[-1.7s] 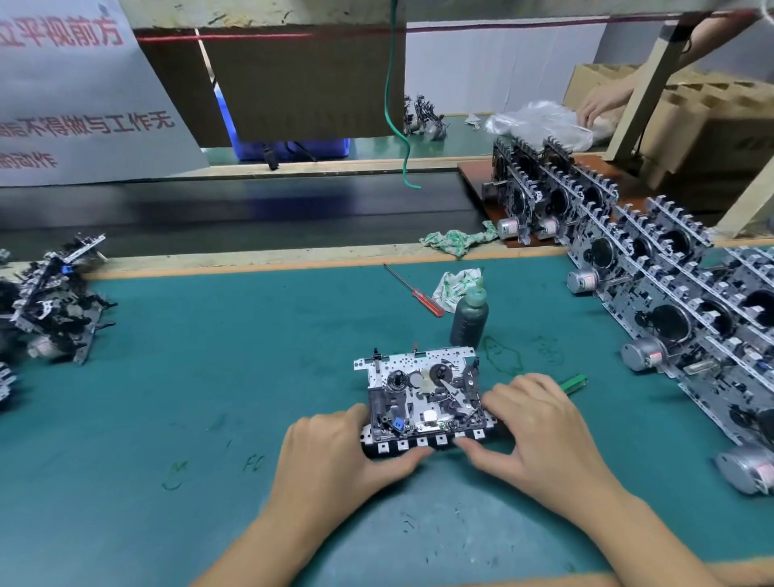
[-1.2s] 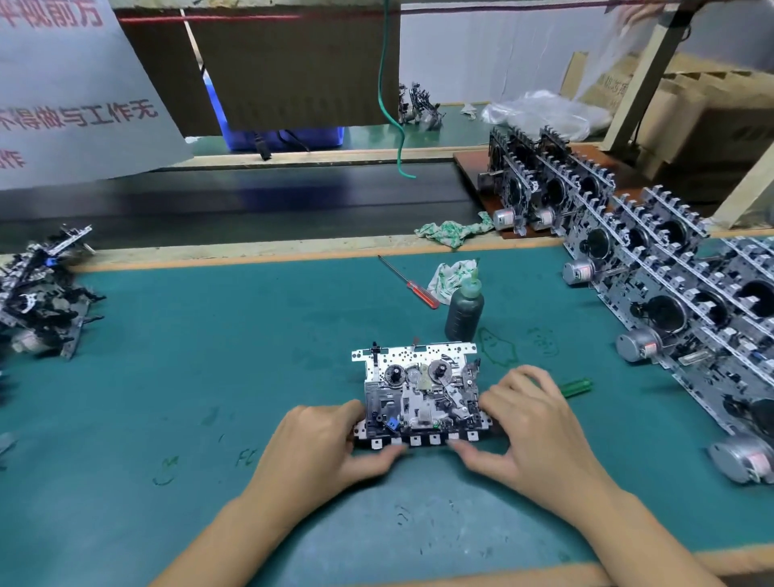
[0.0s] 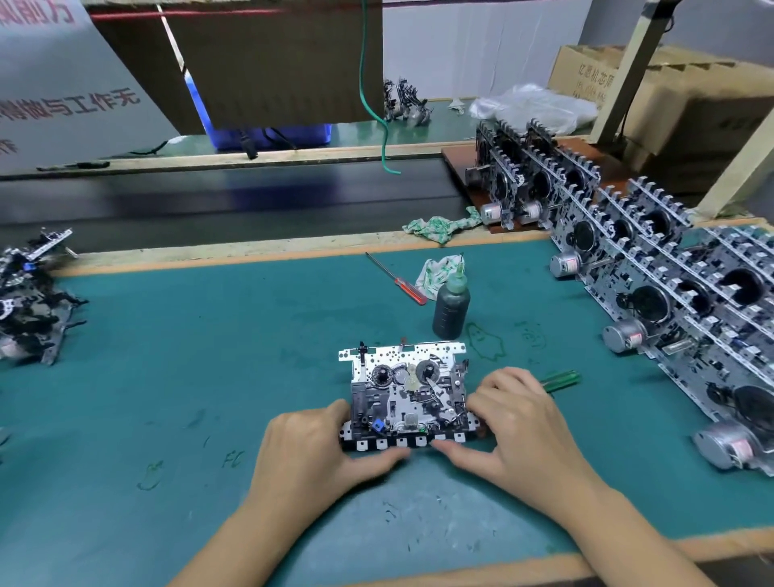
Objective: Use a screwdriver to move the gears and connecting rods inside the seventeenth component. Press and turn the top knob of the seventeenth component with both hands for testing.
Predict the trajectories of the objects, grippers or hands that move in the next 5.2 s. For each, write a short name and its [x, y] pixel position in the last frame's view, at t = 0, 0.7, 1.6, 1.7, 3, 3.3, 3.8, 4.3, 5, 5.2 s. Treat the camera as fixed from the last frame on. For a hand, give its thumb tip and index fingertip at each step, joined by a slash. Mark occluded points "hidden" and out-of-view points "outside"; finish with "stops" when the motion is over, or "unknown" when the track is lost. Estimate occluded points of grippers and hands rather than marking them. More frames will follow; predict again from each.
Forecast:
metal cassette mechanism with motor: [406, 395] [410, 400] [406, 396] [408, 398] [408, 404] [399, 396] [389, 385] [396, 385] stops
left hand: [408, 459]/[337, 452] [396, 468]/[339, 455] [411, 463]/[335, 446] [412, 474]/[337, 451] [403, 476]/[351, 465] [367, 393]/[331, 426] [322, 354]/[294, 396] [389, 352]/[419, 345] [393, 351]/[416, 345] [395, 351]/[417, 345]
right hand: [434, 431]/[483, 430] [441, 435]/[489, 426] [430, 439]/[488, 438] [428, 437]/[489, 435] [438, 440]/[488, 434] [450, 381]/[474, 429] [436, 359]/[471, 386] [411, 393]/[413, 359] [426, 405]/[452, 402] [430, 403]/[447, 399]

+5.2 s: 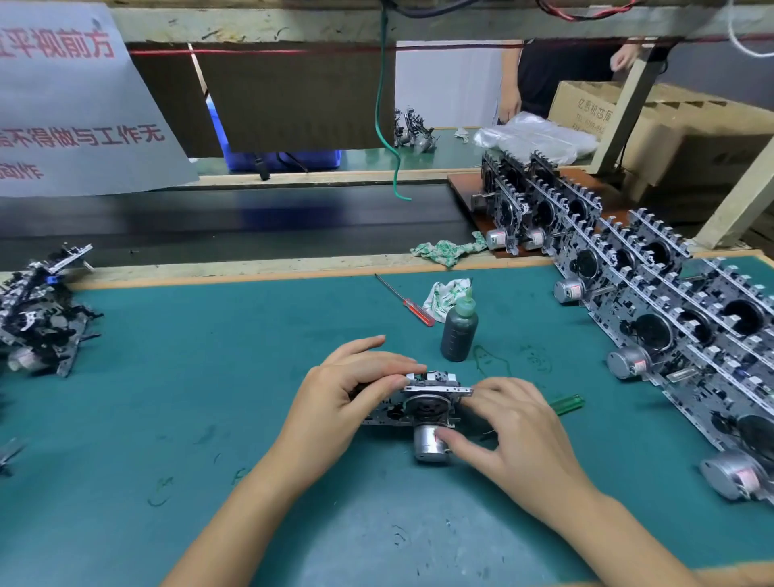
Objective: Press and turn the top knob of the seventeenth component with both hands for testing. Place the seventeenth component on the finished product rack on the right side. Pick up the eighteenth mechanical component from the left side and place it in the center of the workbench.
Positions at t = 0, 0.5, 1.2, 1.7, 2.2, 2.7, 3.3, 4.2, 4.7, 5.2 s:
metal cassette mechanism with motor: [411, 404] [411, 406] [411, 404] [400, 406] [571, 346] outside outside hidden hidden hidden
metal cassette mechanism with motor: hidden hidden hidden hidden hidden hidden hidden outside outside [57, 433]
left hand: [408, 372]/[430, 367] [406, 373]/[431, 368] [403, 377]/[430, 368] [389, 384]/[398, 376] [585, 299]/[563, 290] outside outside [269, 378]/[271, 395] outside [126, 442]/[101, 422]
right hand: [440, 425]/[456, 421] [420, 409]/[420, 379] [438, 428]/[446, 417] [399, 378]/[429, 369] [597, 313]/[626, 322] outside outside [272, 417]/[278, 409] outside [147, 389]/[127, 375]

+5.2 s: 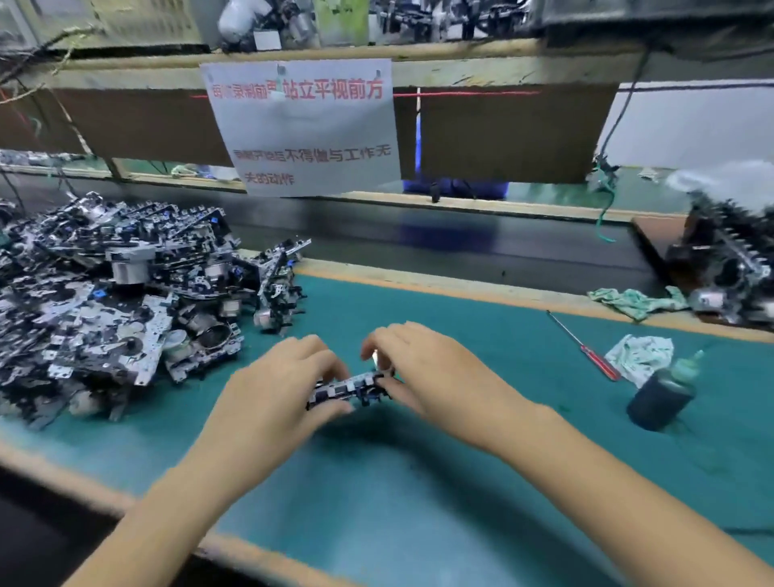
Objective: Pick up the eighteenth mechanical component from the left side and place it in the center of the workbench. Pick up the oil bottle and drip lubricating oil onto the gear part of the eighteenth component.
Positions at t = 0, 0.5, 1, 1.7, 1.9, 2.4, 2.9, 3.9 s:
metal cassette mechanism with motor: [347, 389] [627, 455] [648, 460] [669, 464] [667, 467] [636, 467] [629, 424] [588, 428]
green-handled screwdriver: [747, 531] [747, 531] [747, 531] [747, 531] [747, 531] [747, 531] [747, 531] [764, 535]
left hand: [352, 408]/[342, 386] [627, 514]/[624, 459] [596, 528]/[592, 384] [615, 543]/[616, 391] [610, 549]/[615, 387] [599, 439]/[561, 358] [559, 351]/[649, 408] [535, 364]/[606, 417]
right hand: [373, 369]/[360, 353] [671, 513]/[669, 514] [708, 484]/[700, 491] [711, 479]/[713, 463] [643, 540]/[631, 399] [629, 530]/[619, 433] [657, 448]/[642, 479] [629, 435]/[650, 497]

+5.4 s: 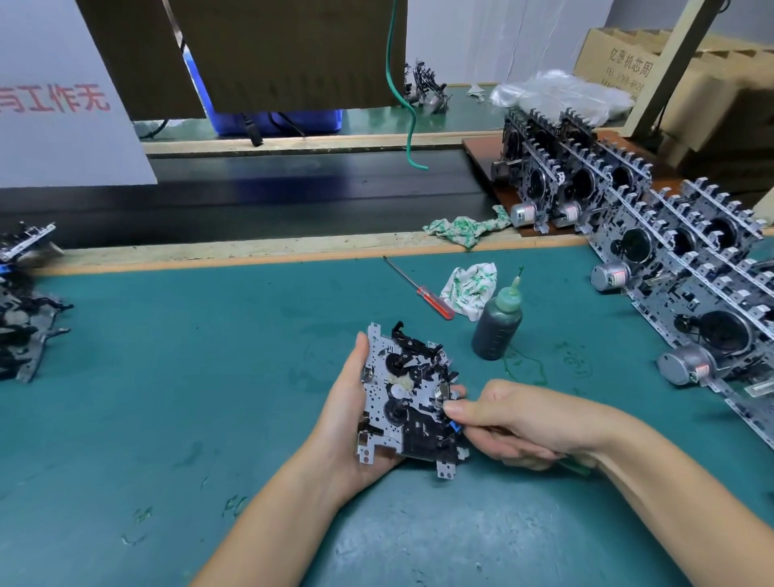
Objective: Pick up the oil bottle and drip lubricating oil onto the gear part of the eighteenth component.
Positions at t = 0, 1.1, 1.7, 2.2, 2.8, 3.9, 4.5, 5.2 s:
metal cassette mechanism with motor: [409, 399] [412, 400] [417, 392] [410, 382] [395, 385] stops
green-handled screwdriver: [566, 462] [576, 474] [585, 462] [572, 455] [527, 409] stops
dark oil bottle with green nozzle: [497, 324] [497, 324] [497, 324] [497, 324] [497, 324] [534, 328] [533, 330] [526, 320]
left hand: [369, 331]/[443, 367] [369, 332]/[446, 368] [353, 330]/[443, 368] [339, 327]/[442, 359] [366, 334]/[431, 350] [398, 352]/[448, 351] [390, 348]/[445, 356] [355, 334]/[430, 353]
right hand: [437, 404]/[509, 449] [442, 401]/[512, 449] [476, 367]/[518, 423] [473, 373]/[501, 421] [486, 332]/[532, 287] [527, 293]/[535, 338] [529, 305]/[530, 336] [503, 327]/[538, 293]

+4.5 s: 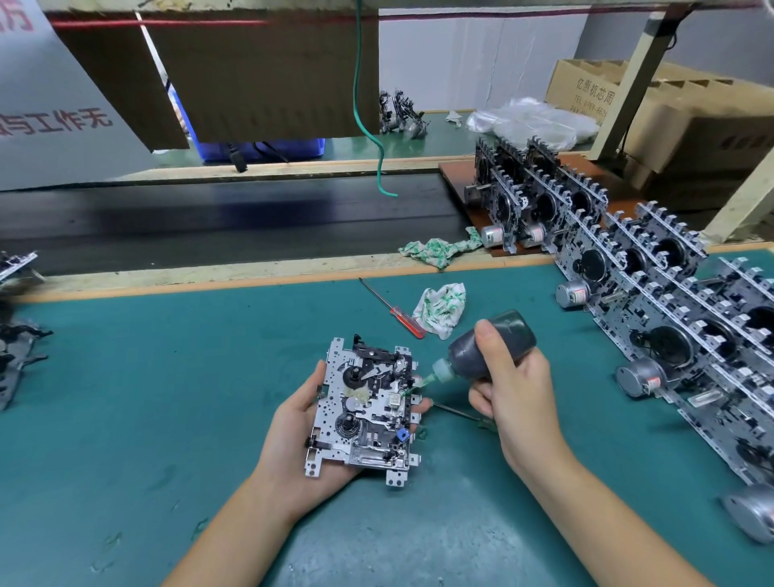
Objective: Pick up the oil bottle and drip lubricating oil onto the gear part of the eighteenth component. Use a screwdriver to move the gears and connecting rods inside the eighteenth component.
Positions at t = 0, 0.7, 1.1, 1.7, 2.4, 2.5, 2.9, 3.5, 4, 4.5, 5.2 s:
metal cassette mechanism with motor: [365, 408] [368, 407] [380, 448] [406, 454] [408, 453] [407, 452] [407, 457] [415, 461] [404, 460] [409, 467] [406, 467]
left hand: [351, 369]/[409, 375] [325, 356]/[397, 372] [344, 354]/[416, 417] [371, 524]/[314, 489] [397, 515]/[316, 525] [391, 536]/[309, 524] [398, 537]/[314, 527] [415, 571]/[329, 534] [401, 511]/[312, 527] [390, 549]/[322, 543] [407, 544]/[314, 535]
right hand: [481, 326]/[488, 354] [467, 345]/[498, 313] [487, 376]/[472, 329] [434, 516]/[487, 491] [437, 503]/[487, 483] [438, 492]/[487, 479] [440, 497]/[488, 483] [435, 509]/[491, 485] [431, 530]/[490, 503] [431, 514]/[492, 497] [431, 515]/[486, 504]

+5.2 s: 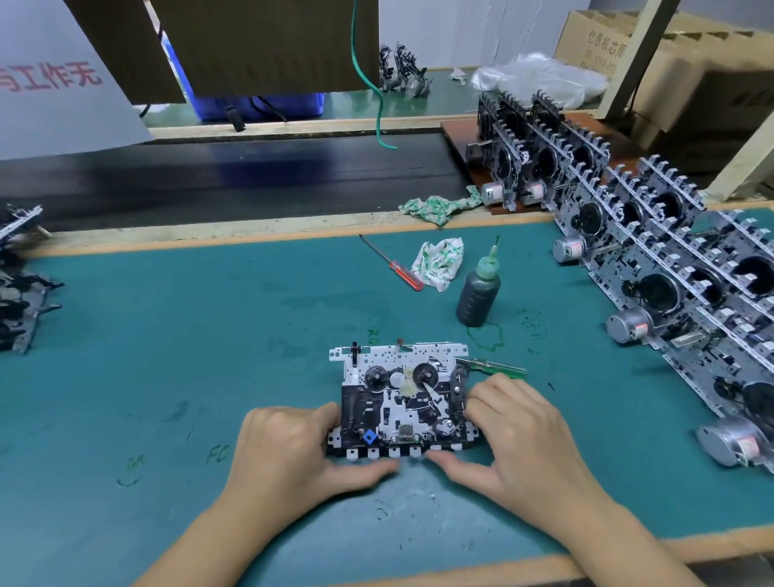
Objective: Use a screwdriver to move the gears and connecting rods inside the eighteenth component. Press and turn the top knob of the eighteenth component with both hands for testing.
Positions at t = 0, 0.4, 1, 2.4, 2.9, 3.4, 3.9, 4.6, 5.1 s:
metal cassette mechanism with motor: [403, 401] [399, 396] [402, 397] [395, 378] [399, 376] stops
left hand: [402, 462]/[318, 457] [399, 480]/[357, 437] [400, 476]/[348, 447] [401, 339]/[400, 326] [398, 338]/[422, 332] [401, 339]/[421, 335] [400, 338]/[423, 336] [401, 343]/[422, 339] [402, 345]/[424, 344]
right hand: [425, 441]/[477, 434] [420, 443]/[474, 437] [428, 443]/[478, 437] [432, 339]/[428, 313] [410, 387]/[417, 352] [411, 391]/[420, 369] [417, 394]/[428, 370] [403, 391]/[403, 356] [404, 389]/[402, 355]

